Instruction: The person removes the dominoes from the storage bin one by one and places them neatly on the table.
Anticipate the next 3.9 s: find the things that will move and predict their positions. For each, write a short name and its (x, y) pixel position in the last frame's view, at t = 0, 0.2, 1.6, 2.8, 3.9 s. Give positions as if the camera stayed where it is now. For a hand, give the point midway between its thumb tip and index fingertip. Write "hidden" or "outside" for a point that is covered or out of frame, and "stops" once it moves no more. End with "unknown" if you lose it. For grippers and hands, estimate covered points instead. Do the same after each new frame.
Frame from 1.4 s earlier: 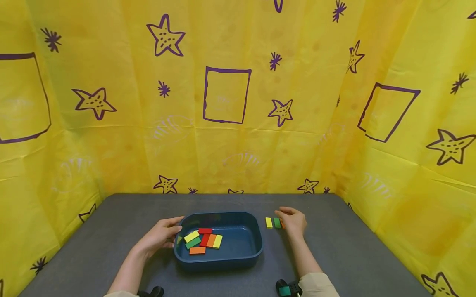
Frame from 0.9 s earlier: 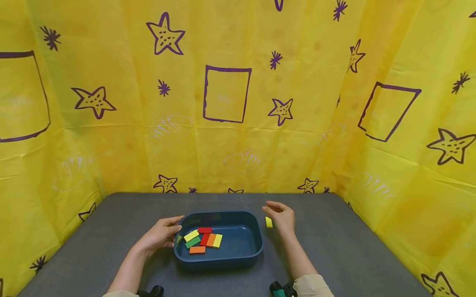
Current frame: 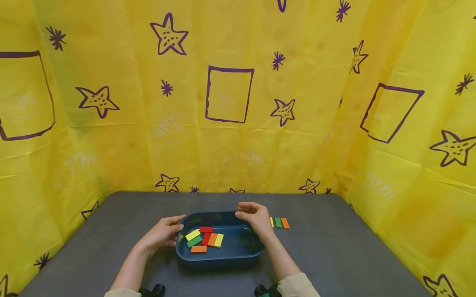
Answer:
yellow domino: (219, 240) (219, 240) (219, 240) (220, 237) (219, 226)
right hand: (234, 211) (226, 213) (216, 242) (217, 242) (215, 230)

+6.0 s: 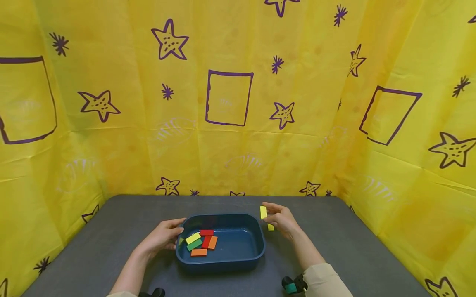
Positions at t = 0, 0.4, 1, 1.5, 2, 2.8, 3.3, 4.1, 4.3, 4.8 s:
yellow domino: (263, 212) (283, 214) (294, 220) (293, 222) stops
right hand: (262, 213) (282, 216) (294, 221) (294, 225) (294, 226) (297, 227) (297, 230) (295, 229) (295, 229) (293, 221)

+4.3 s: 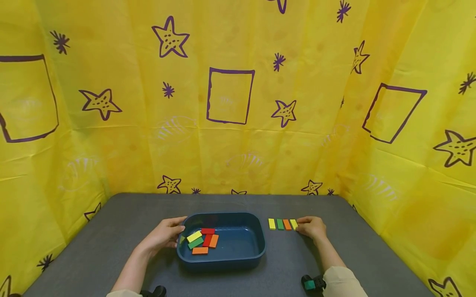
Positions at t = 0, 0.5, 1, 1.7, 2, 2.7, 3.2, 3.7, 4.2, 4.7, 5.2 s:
right hand: (296, 228) (295, 220) (278, 212) (242, 212) (225, 220) (213, 232) (211, 238) stops

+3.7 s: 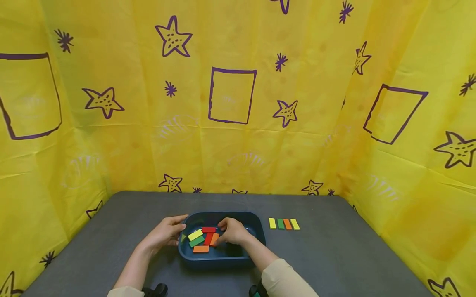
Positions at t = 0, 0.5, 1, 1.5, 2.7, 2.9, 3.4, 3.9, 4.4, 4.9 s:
orange domino: (214, 239) (215, 239) (215, 239) (215, 235) (222, 222) (226, 218) (236, 209) (252, 207) (275, 210) (295, 215)
right hand: (212, 239) (212, 242) (213, 243) (213, 240) (220, 225) (224, 221) (235, 211) (252, 207) (275, 211) (295, 217)

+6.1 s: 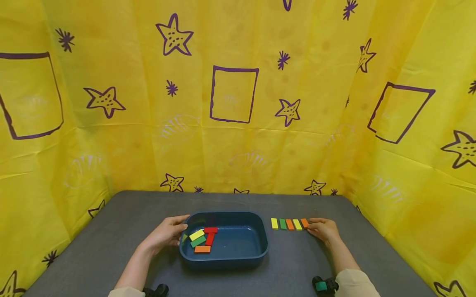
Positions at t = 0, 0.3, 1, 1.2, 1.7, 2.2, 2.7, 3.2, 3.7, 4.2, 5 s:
right hand: (308, 225) (308, 226) (309, 225) (307, 222) (290, 215) (269, 209) (246, 213) (219, 226) (206, 239) (201, 248) (200, 253)

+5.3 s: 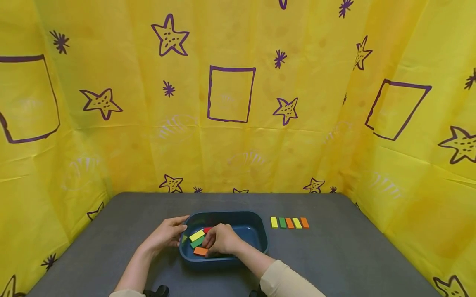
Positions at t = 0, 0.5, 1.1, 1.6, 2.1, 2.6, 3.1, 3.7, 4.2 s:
orange domino: (201, 252) (200, 250) (202, 241) (212, 226) (228, 212) (251, 203) (278, 201) (300, 206) (313, 215)
right hand: (200, 255) (201, 253) (202, 240) (213, 227) (229, 213) (253, 204) (280, 203) (303, 209) (315, 218)

